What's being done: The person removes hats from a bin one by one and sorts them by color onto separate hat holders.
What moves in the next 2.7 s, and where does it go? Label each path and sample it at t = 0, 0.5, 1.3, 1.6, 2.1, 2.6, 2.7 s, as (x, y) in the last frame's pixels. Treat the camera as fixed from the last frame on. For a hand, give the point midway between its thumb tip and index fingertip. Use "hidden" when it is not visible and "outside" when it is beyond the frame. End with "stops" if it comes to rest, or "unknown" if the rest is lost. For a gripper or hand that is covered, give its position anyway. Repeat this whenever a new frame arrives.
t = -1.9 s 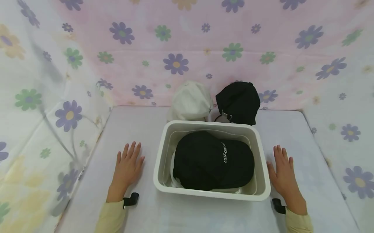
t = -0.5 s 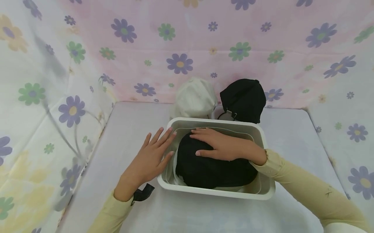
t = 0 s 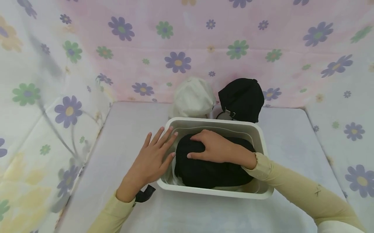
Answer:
black cap with white word lettering: (213, 162) (212, 163) (211, 161) (213, 158) (217, 152) (228, 121) (235, 109)
right hand: (185, 149) (184, 152) (191, 148) (197, 145) (214, 136) (240, 100) (246, 86)

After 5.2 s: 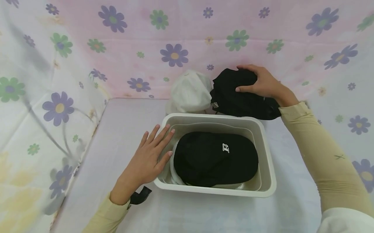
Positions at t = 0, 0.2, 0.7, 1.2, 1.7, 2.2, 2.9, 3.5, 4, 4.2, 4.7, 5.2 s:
right hand: (233, 78) (235, 77) (249, 78) (272, 90) (268, 101) (269, 104) (271, 106) (273, 104) stops

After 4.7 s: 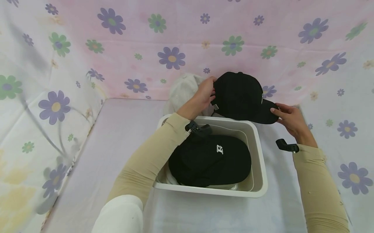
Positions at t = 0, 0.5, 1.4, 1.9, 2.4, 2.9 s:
left hand: (212, 79) (213, 79) (214, 88) (214, 84) unknown
right hand: (268, 106) (269, 105) (267, 103) (270, 94) (268, 98) (263, 101)

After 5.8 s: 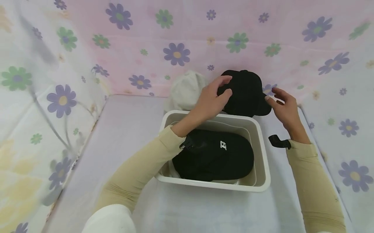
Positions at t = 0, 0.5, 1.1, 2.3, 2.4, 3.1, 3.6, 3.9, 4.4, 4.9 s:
black cap with white letter logo: (212, 155) (212, 155) (212, 155) (212, 155) (212, 155) (212, 155) (212, 153) (211, 152) (211, 149) (216, 132)
left hand: (226, 83) (208, 101) (168, 133) (164, 141) stops
right hand: (265, 91) (229, 106) (187, 142) (185, 149) (186, 150) (187, 150) (192, 146) (195, 145) (204, 137) (225, 117)

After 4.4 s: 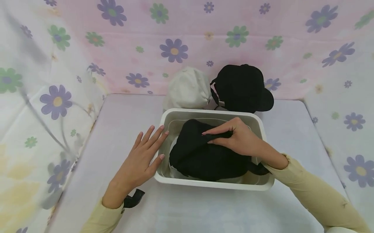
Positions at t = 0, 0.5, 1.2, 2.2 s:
black cap with white letter logo: (210, 151) (214, 134) (262, 86) (241, 68)
right hand: (203, 139) (224, 118) (288, 54) (248, 41)

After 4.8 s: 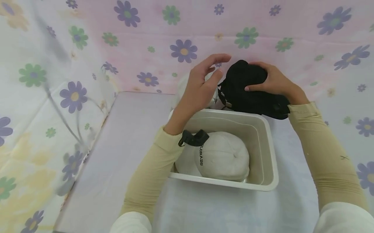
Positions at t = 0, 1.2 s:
left hand: (221, 64) (222, 74)
right hand: (242, 76) (276, 95)

